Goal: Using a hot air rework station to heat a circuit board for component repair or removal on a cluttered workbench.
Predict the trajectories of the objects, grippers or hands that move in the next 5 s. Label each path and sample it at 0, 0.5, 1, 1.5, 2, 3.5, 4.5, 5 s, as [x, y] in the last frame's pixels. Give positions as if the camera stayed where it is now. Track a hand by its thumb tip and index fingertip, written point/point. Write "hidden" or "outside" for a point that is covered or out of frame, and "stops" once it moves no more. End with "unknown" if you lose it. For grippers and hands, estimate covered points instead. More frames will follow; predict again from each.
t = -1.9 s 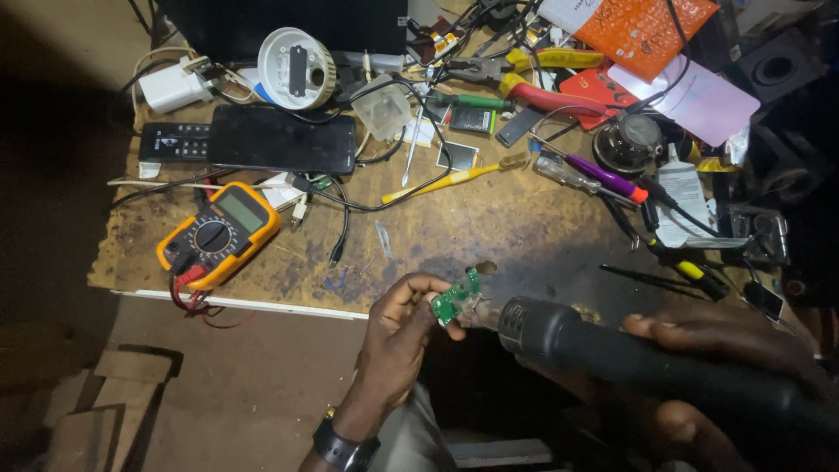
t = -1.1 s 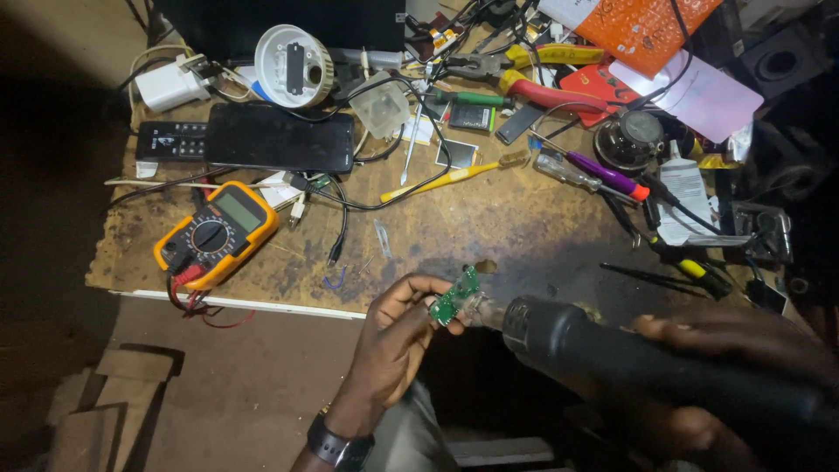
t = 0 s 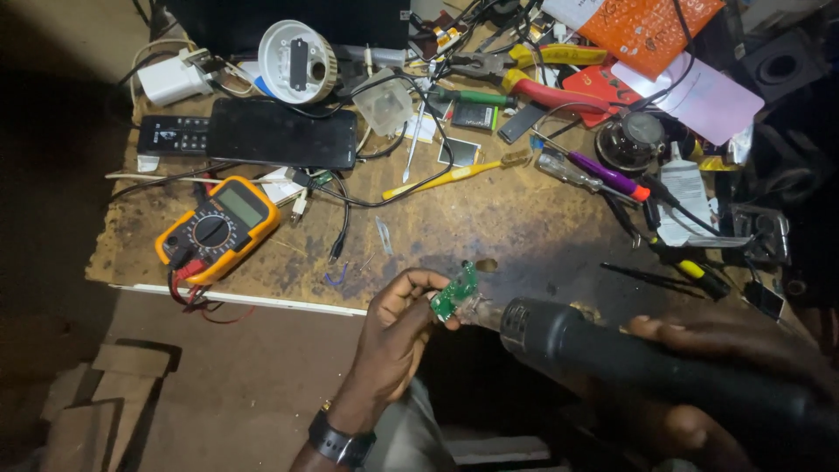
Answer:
left hand: [441, 295]/[449, 284] [439, 297]/[447, 292] [441, 299]/[447, 288] [443, 298]/[450, 290] [441, 298]/[448, 287] [445, 301]/[452, 291] [440, 299]/[439, 278] [437, 294]/[426, 256]
right hand: [677, 409]/[660, 334] [678, 413]/[660, 335] [678, 415]/[662, 336] [707, 423]/[668, 338] [714, 421]/[675, 332] [740, 439]/[689, 337] [727, 439]/[683, 340] [765, 396]/[684, 329]

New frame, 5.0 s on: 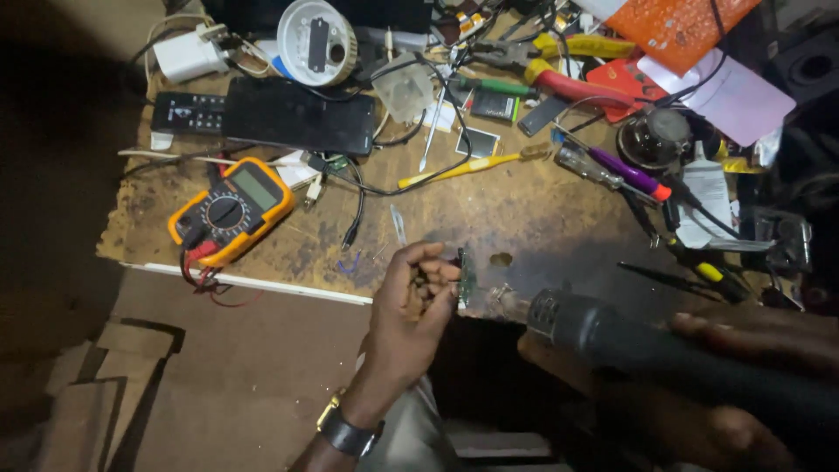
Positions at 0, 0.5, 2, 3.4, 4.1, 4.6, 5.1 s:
black hot air gun handpiece: [658, 357] [649, 346] [645, 329] [635, 326] stops
left hand: [450, 287]/[440, 248] [445, 294]/[446, 251] [447, 301]/[460, 259] [444, 291]/[456, 275] stops
right hand: [782, 404]/[700, 332] [682, 381]/[671, 318] [675, 356]/[675, 298] [656, 359]/[653, 303] [653, 359]/[660, 303] [649, 363]/[652, 306] [652, 358]/[651, 303]

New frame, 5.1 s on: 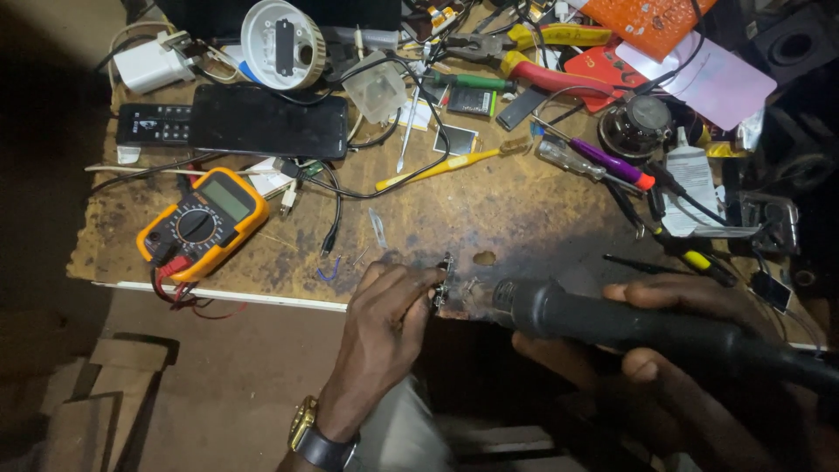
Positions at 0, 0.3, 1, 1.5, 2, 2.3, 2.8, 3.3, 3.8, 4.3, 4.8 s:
left hand: [418, 293]/[444, 278] [425, 289]/[439, 277] [421, 289]/[434, 267] [424, 290]/[436, 246] [423, 289]/[433, 254] [423, 290]/[437, 252] stops

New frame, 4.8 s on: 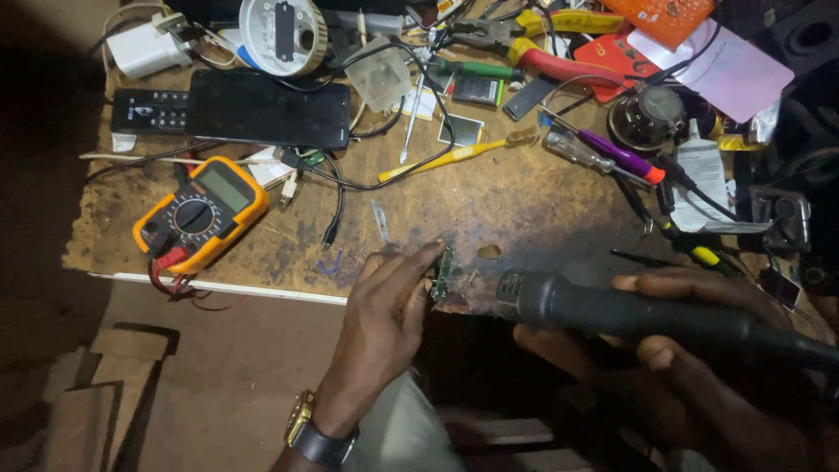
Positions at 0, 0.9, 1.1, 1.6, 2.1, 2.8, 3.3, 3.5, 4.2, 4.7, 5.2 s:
black hot air gun handpiece: [623, 313] [619, 313] [615, 312] [620, 317] [616, 314] [612, 317] [604, 322] [621, 315] [614, 307] stops
right hand: [646, 343]/[643, 289] [644, 344]/[647, 289] [642, 340]/[637, 289] [645, 351]/[642, 297] [644, 347]/[640, 292] [632, 347]/[645, 295] [622, 353]/[633, 302] [651, 348]/[655, 296] [645, 330]/[642, 287] stops

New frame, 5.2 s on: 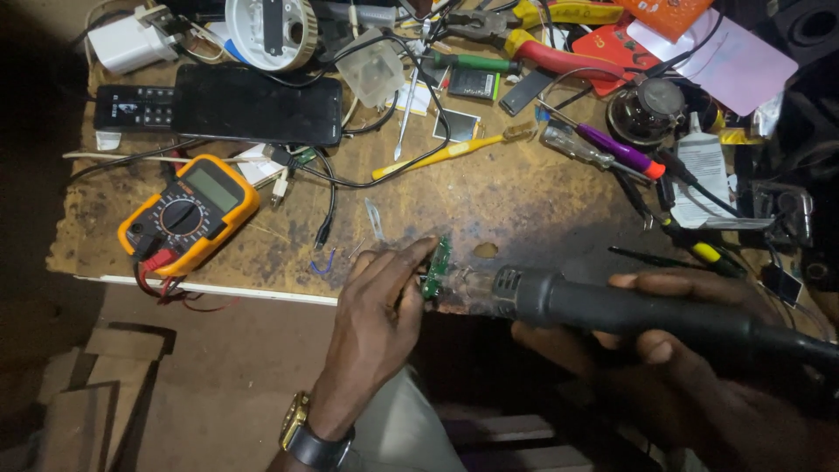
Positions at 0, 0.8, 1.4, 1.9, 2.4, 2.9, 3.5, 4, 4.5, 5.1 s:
right hand: [650, 335]/[641, 287] [642, 335]/[642, 286] [652, 336]/[653, 290] [653, 339]/[655, 290] [653, 337]/[654, 291] [649, 335]/[653, 285] [663, 328]/[663, 283] [654, 338]/[655, 286] stops

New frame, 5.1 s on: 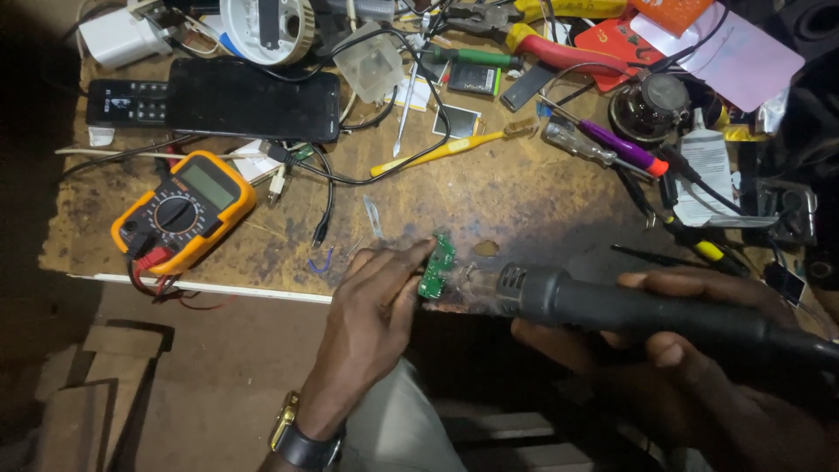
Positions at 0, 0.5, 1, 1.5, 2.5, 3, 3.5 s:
left hand: [416, 281]/[431, 239] [413, 279]/[432, 247] [410, 285]/[439, 267] [409, 285]/[430, 262] [383, 265]/[382, 228] [412, 271]/[421, 266] [419, 274]/[431, 257]

